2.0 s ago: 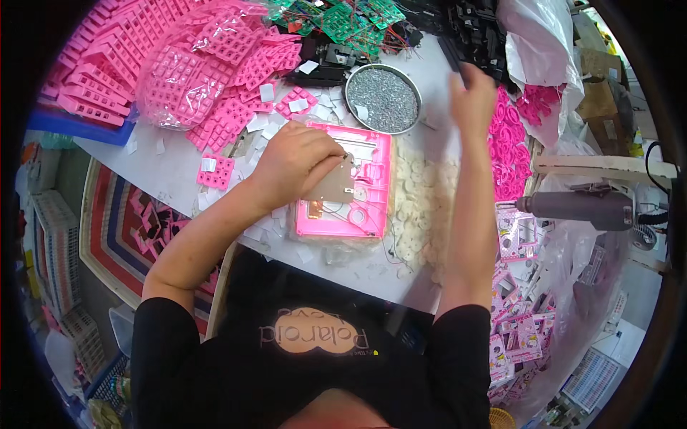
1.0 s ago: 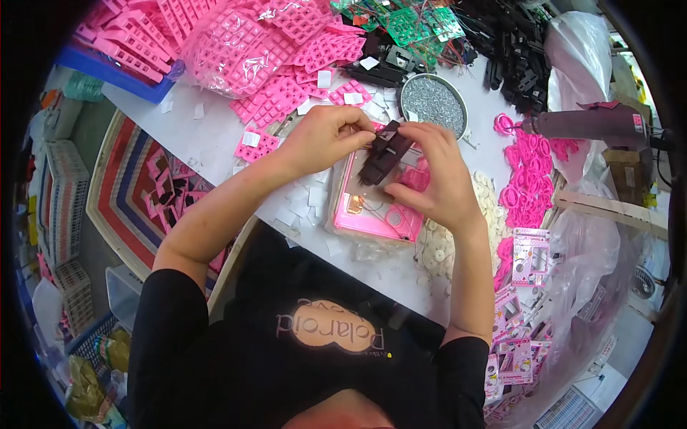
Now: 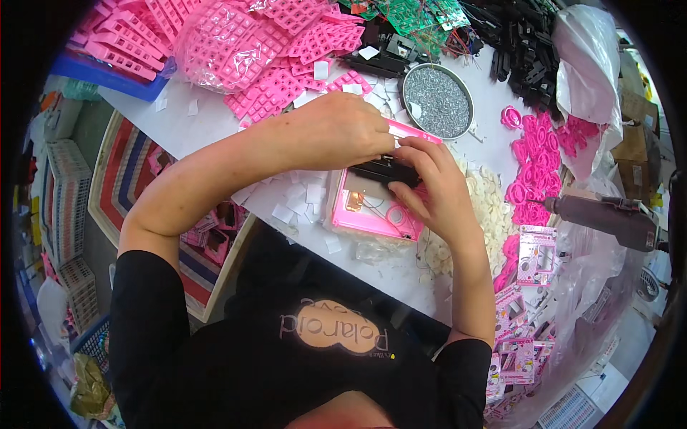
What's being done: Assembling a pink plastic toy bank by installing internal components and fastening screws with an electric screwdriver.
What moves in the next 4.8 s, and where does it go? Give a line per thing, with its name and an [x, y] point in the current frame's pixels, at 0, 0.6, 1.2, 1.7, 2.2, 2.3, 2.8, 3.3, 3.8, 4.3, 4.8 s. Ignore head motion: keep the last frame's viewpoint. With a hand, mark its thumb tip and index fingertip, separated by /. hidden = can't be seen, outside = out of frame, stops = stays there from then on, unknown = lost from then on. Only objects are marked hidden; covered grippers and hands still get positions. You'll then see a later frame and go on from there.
black plastic feeder mechanism: [385, 171] [384, 167] [377, 171] [377, 171] [384, 166] [384, 166] [384, 166] [401, 174] [390, 177] stops
gray electric screwdriver: [603, 218] [603, 218] [603, 218] [603, 218] [604, 183] [596, 176] [557, 253] [542, 245] [509, 209] [484, 233] [490, 230]
left hand: [372, 158]/[373, 147] [368, 159]/[366, 152] [378, 159]/[371, 152] [383, 156]/[379, 147] [430, 97]/[429, 93] [439, 99]/[435, 94] [397, 195]/[399, 186] [391, 193]/[395, 172] [371, 193]/[379, 157] stops
right hand: [396, 185]/[398, 152] [398, 185]/[394, 163] [396, 191]/[398, 170] [393, 194]/[394, 160] [591, 176]/[600, 149] [575, 164]/[580, 134] [528, 259]/[553, 182] [497, 247]/[517, 183] [434, 185]/[448, 146] [408, 197]/[423, 171] [414, 205]/[428, 138]

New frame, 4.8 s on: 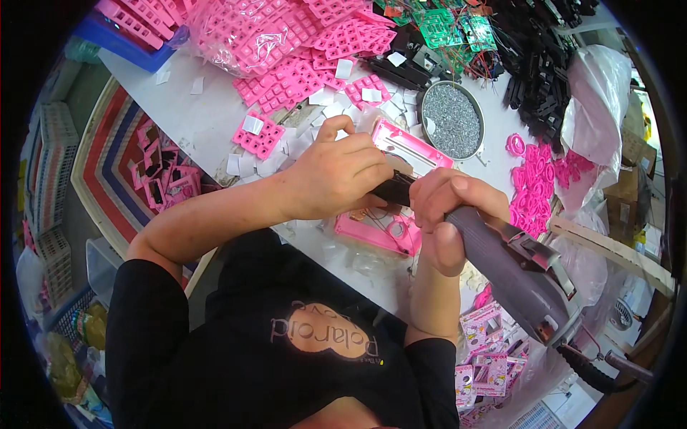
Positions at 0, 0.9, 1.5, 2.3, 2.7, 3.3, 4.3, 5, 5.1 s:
black plastic feeder mechanism: [394, 188] [408, 195] [409, 191] [406, 192] [433, 177] hidden [409, 194] stops
gray electric screwdriver: [501, 266] [436, 256] [433, 242] [509, 242] [565, 135] [571, 214] [500, 250] [498, 234] [502, 228]
left hand: [376, 205]/[391, 175] [385, 205]/[382, 182] [382, 203]/[384, 180] [375, 212]/[383, 183] [458, 188]/[489, 78] [483, 217]/[520, 121] [379, 212]/[385, 187] stops
right hand: [437, 235]/[462, 171] [422, 258]/[470, 199] [421, 250]/[460, 199] [483, 255]/[512, 191] [475, 98]/[509, 78] [500, 156]/[533, 124] [456, 239]/[478, 196] [452, 228]/[473, 174] [456, 219]/[475, 165]

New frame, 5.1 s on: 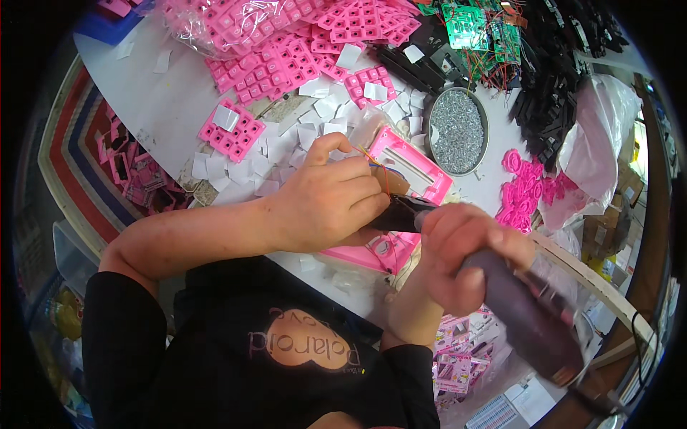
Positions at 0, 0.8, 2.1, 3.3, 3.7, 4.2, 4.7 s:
black plastic feeder mechanism: [399, 213] [402, 217] hidden [392, 201] stops
gray electric screwdriver: [510, 300] [525, 230] [574, 262] [591, 302] stops
left hand: [364, 228]/[379, 204] [395, 233]/[437, 168] [547, 301]/[637, 255] [384, 179]/[387, 171] [382, 181]/[386, 172] [381, 188]/[387, 177] [381, 178]/[384, 171]
right hand: [469, 290]/[500, 229] [433, 183]/[454, 157] [481, 199]/[510, 173] [409, 199]/[424, 185] [404, 199]/[417, 187] [390, 218]/[417, 196] [389, 217]/[410, 191]

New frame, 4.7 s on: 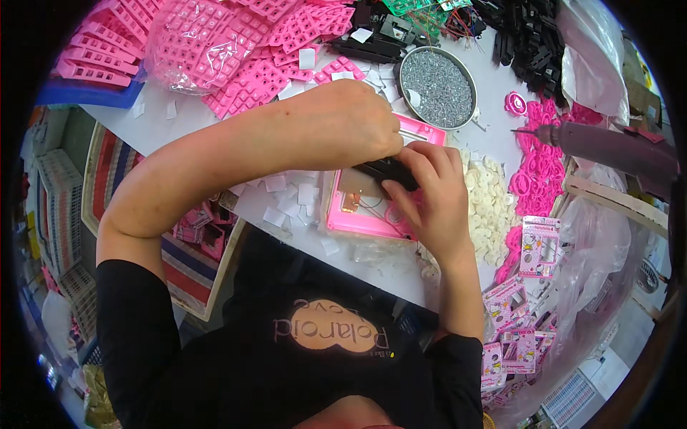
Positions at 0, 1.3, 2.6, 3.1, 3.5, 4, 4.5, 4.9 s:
gray electric screwdriver: [612, 150] [612, 150] [612, 150] [595, 185] [619, 132] [617, 138] [552, 213] [522, 202]
left hand: [368, 149]/[370, 142] [368, 152]/[367, 142] [383, 145]/[376, 138] [380, 147]/[372, 140] [374, 147]/[364, 141] [375, 146]/[364, 141] [385, 149]/[372, 145] [386, 149]/[372, 144]
right hand: [392, 185]/[399, 152] [397, 187]/[394, 158] [401, 190]/[408, 152] [622, 198]/[618, 135] [575, 85]/[610, 69] [654, 168]/[626, 82] [532, 213]/[525, 146] [468, 205]/[475, 161]

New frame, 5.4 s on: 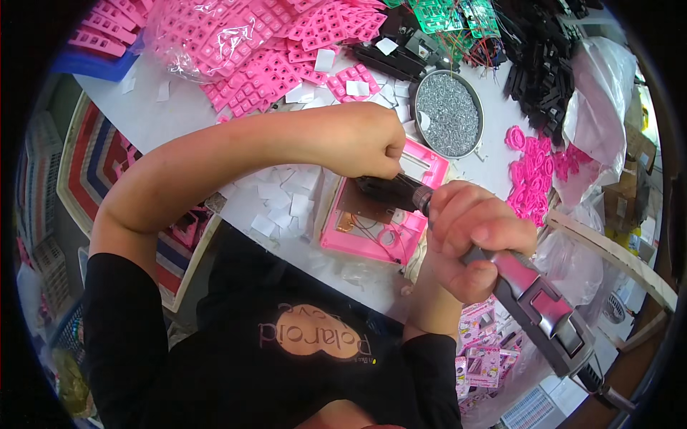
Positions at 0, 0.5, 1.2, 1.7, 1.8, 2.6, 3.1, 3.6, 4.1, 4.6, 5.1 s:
black plastic feeder mechanism: [388, 191] [390, 189] [384, 189] [392, 194] [394, 191] [396, 195] [401, 195] [424, 170] [413, 161] [427, 170] [427, 170]
gray electric screwdriver: [515, 283] [505, 295] [504, 295] [525, 267] [526, 266] [524, 277] [605, 273] [605, 273] [605, 273] [605, 273] [583, 228]
left hand: [391, 171]/[377, 164] [389, 171]/[378, 164] [388, 170]/[378, 163] [389, 184]/[385, 165] [382, 202]/[390, 166] [365, 209]/[380, 190] [364, 206]/[385, 183] [360, 193]/[360, 141] [364, 198]/[387, 150] [430, 94]/[428, 90] [445, 122]/[434, 115]
right hand: [474, 285]/[482, 233] [462, 289]/[472, 238] [445, 286]/[460, 235] [463, 272]/[472, 215] [463, 275]/[471, 216] [456, 297]/[464, 228] [428, 242]/[478, 150] [435, 173]/[432, 164] [417, 177]/[426, 153] [440, 183]/[455, 141] [553, 202]/[567, 157]

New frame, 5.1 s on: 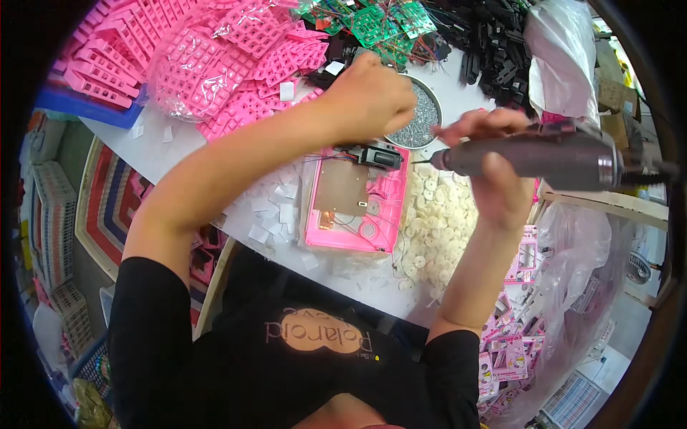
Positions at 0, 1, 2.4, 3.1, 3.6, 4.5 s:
gray electric screwdriver: [531, 157] [504, 146] [601, 198] [601, 198] [564, 157] [577, 172]
dark pink plastic ring pieces: hidden hidden [374, 234] [376, 205] [369, 210] hidden
left hand: [399, 119]/[388, 115] [366, 173]/[371, 151] [363, 231]/[372, 215] [347, 259]/[364, 219] unknown
right hand: [486, 142]/[493, 100] [438, 121]/[452, 113] [396, 251]/[397, 239] [379, 200]/[385, 193] [550, 146]/[571, 121] [397, 245]/[405, 206]

